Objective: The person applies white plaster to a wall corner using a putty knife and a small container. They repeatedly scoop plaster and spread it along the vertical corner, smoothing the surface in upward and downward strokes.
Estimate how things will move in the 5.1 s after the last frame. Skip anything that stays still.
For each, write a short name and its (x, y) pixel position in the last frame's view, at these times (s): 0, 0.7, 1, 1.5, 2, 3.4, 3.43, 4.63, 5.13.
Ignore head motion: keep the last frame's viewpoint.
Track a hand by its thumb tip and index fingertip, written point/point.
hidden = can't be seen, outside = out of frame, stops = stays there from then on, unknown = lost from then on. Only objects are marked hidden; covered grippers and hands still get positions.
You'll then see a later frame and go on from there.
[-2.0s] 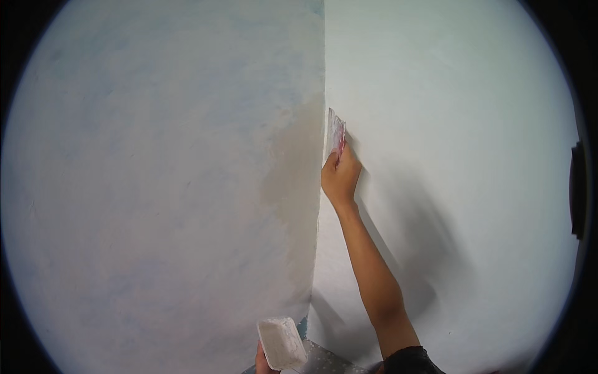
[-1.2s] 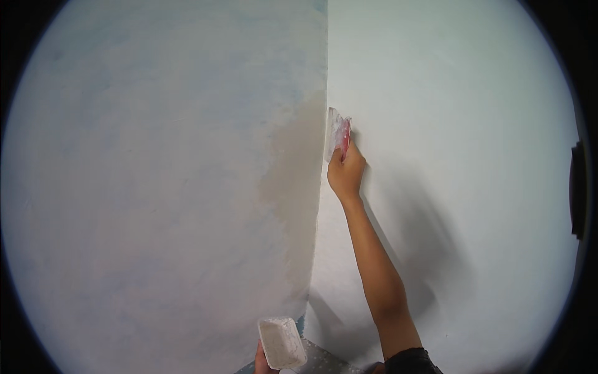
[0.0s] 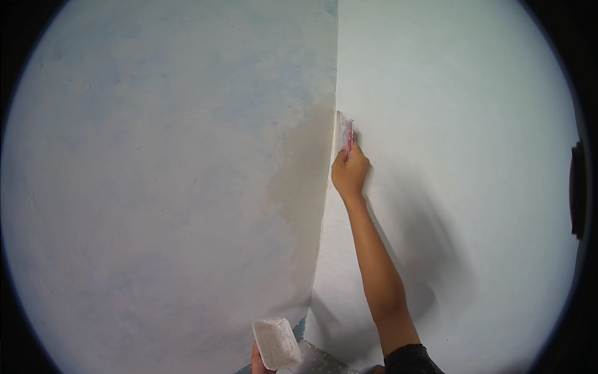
pink plastic putty knife: (345, 138) (329, 144) (240, 212) (337, 112) (342, 152) (283, 211) (263, 230) (335, 206) (265, 310)
right hand: (344, 150)/(343, 142) (324, 159)/(329, 143) (247, 225)/(251, 205) (332, 124)/(333, 116) (342, 164)/(340, 164) (284, 228)/(292, 207) (275, 241)/(280, 221) (331, 221)/(336, 207) (269, 321)/(269, 307)

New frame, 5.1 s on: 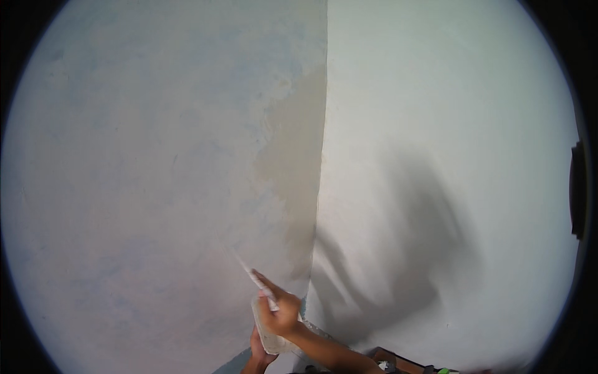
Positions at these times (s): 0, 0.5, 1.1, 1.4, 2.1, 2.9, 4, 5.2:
pink plastic putty knife: (257, 279) (327, 288) (354, 281) (377, 286) (360, 319) (391, 312) hidden hidden
white rectangular plaster container: (275, 328) (269, 304) (307, 305) (325, 309) (306, 340) (357, 325) outside outside
left hand: (258, 322)/(275, 315) (233, 300)/(265, 291) (270, 309)/(297, 294) (285, 311)/(315, 295) (251, 339)/(303, 316) (331, 326)/(350, 311) outside outside
right hand: (262, 292)/(261, 276) (334, 292)/(332, 289) (356, 295)/(363, 290) (375, 299)/(383, 294) (377, 313)/(370, 303) (391, 320)/(392, 317) unknown

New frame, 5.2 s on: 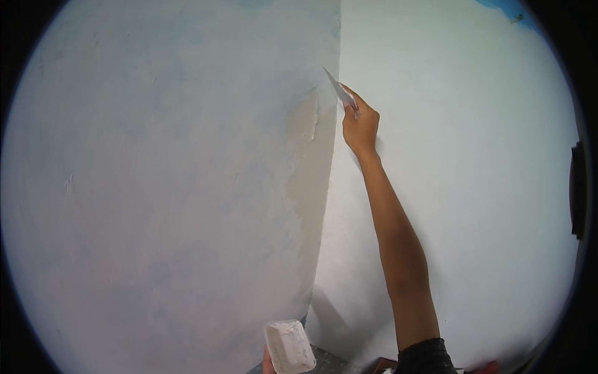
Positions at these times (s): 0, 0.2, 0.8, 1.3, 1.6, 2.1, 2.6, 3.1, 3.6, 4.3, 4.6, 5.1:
pink plastic putty knife: (343, 93) (315, 90) (350, 182) (268, 156) (369, 77) (303, 141) (348, 155) (346, 133) (299, 189) (267, 128) (360, 82) (271, 42)
white rectangular plaster container: (290, 347) (291, 343) hidden hidden hidden hidden hidden (319, 334) (326, 334) (328, 331) (327, 334) (333, 339)
right hand: (348, 109)/(340, 89) (333, 105)/(317, 80) (348, 195)/(346, 169) (269, 223)/(290, 139) (377, 110)/(353, 40) (308, 153)/(301, 132) (353, 164)/(356, 163) (347, 140)/(347, 132) (307, 210)/(308, 210) (278, 149)/(291, 114) (358, 89)/(359, 95) (275, 63)/(286, 46)

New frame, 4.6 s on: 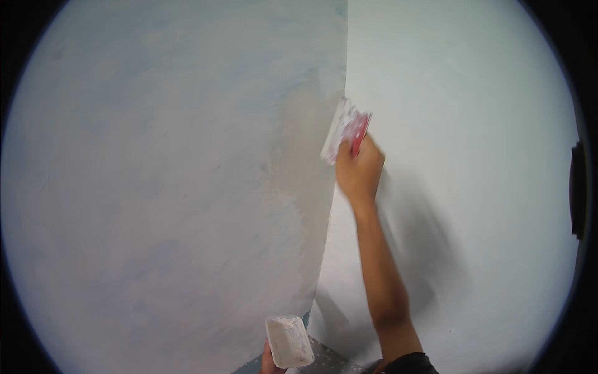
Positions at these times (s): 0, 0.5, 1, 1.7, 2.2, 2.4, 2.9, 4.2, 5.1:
pink plastic putty knife: (347, 132) (216, 125) (337, 130) (353, 52) (242, 141) (363, 59) outside hidden hidden
white rectangular plaster container: (290, 341) (289, 347) (293, 342) (293, 346) (300, 342) (301, 346) outside hidden hidden
left hand: (270, 339)/(285, 332) (269, 344)/(286, 337) (270, 341)/(288, 333) (268, 346)/(286, 338) (276, 342)/(293, 333) (279, 344)/(296, 335) outside/(309, 362) unknown
right hand: (341, 142)/(342, 147) (217, 151)/(233, 125) (328, 145)/(330, 139) (348, 64)/(349, 67) (247, 162)/(249, 150) (357, 71)/(348, 53) outside unknown

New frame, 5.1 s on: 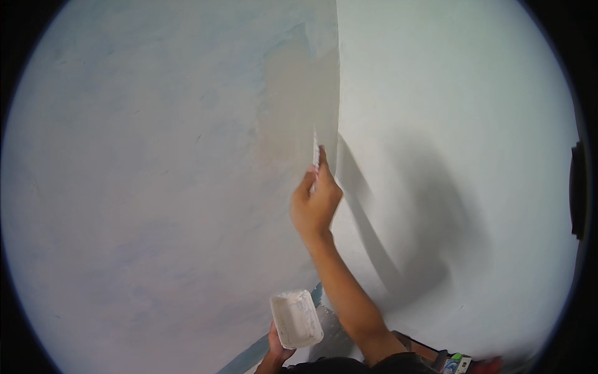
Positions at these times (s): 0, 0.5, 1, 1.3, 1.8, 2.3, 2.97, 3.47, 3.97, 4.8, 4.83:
pink plastic putty knife: (317, 159) (288, 222) (263, 169) (264, 221) (275, 155) (330, 157) (292, 241) (329, 246) (280, 232) (241, 261) (249, 260)
white rectangular plaster container: (296, 319) (289, 316) (286, 315) (287, 316) (287, 313) (293, 311) (293, 315) (284, 318) (277, 314) stops
left hand: (275, 318)/(291, 310) (269, 314)/(286, 308) (269, 312)/(283, 305) (271, 311)/(285, 306) (270, 310)/(285, 304) (276, 310)/(289, 304) (277, 316)/(289, 310) (269, 317)/(283, 311) (262, 313)/(276, 308) stops
right hand: (307, 174)/(317, 152) (283, 234)/(282, 220) (258, 187)/(272, 161) (258, 231)/(265, 207) (271, 169)/(288, 148) (321, 167)/(333, 147) (292, 259)/(298, 242) (328, 255)/(332, 243) (275, 241)/(275, 228) (252, 268)/(250, 248) (259, 269)/(256, 249)

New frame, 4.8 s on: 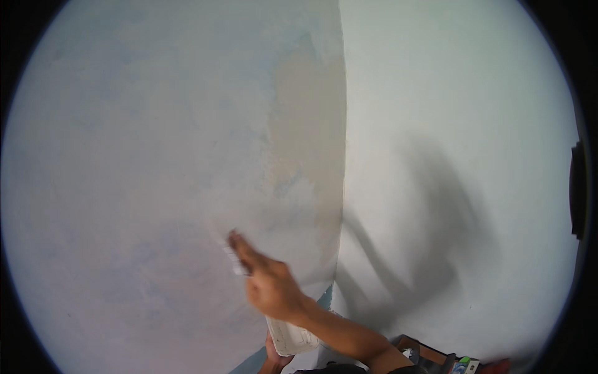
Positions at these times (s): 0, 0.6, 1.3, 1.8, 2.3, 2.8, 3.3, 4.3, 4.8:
pink plastic putty knife: (232, 249) (254, 220) (194, 260) (284, 253) (310, 207) (265, 167) (328, 201) (296, 178) (149, 253)
white rectangular plaster container: (292, 330) (295, 320) (301, 321) (271, 315) (270, 322) (273, 319) (268, 322) (256, 329) (256, 335)
left hand: (271, 327)/(288, 319) (275, 318)/(291, 310) (282, 322)/(298, 314) (249, 315)/(267, 306) stops
right hand: (253, 263)/(241, 223) (256, 239)/(252, 210) (223, 273)/(214, 243) (290, 248)/(288, 239) (318, 215)/(312, 207) (267, 167)/(272, 171) (330, 204)/(336, 198) (284, 201)/(288, 180) (173, 272)/(156, 228)

